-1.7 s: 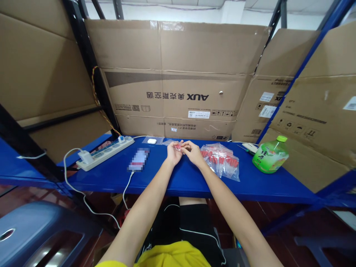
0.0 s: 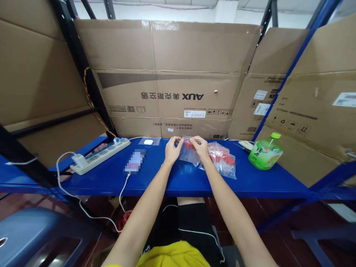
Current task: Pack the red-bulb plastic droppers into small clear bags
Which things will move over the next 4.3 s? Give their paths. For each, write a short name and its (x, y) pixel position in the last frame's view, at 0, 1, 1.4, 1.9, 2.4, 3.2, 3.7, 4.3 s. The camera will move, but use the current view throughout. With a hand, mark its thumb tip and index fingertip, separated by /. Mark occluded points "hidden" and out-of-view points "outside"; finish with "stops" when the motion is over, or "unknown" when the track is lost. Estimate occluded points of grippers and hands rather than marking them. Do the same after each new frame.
small clear bag of red-bulb droppers: (189, 151) (183, 157) (182, 156) (182, 153) (181, 151) (185, 155) (196, 156) (193, 157)
left hand: (183, 140)/(182, 143) (186, 143)/(185, 146) (184, 142)/(184, 145) (184, 141)/(183, 144) (178, 136)/(179, 141) (187, 142)/(186, 146) (185, 143)/(183, 139) (179, 162)/(182, 153)
right hand: (190, 139)/(190, 141) (185, 144)/(186, 147) (185, 144)/(186, 146) (187, 143)/(187, 146) (188, 141)/(190, 146) (187, 144)/(189, 147) (198, 143)/(201, 145) (191, 153)/(189, 144)

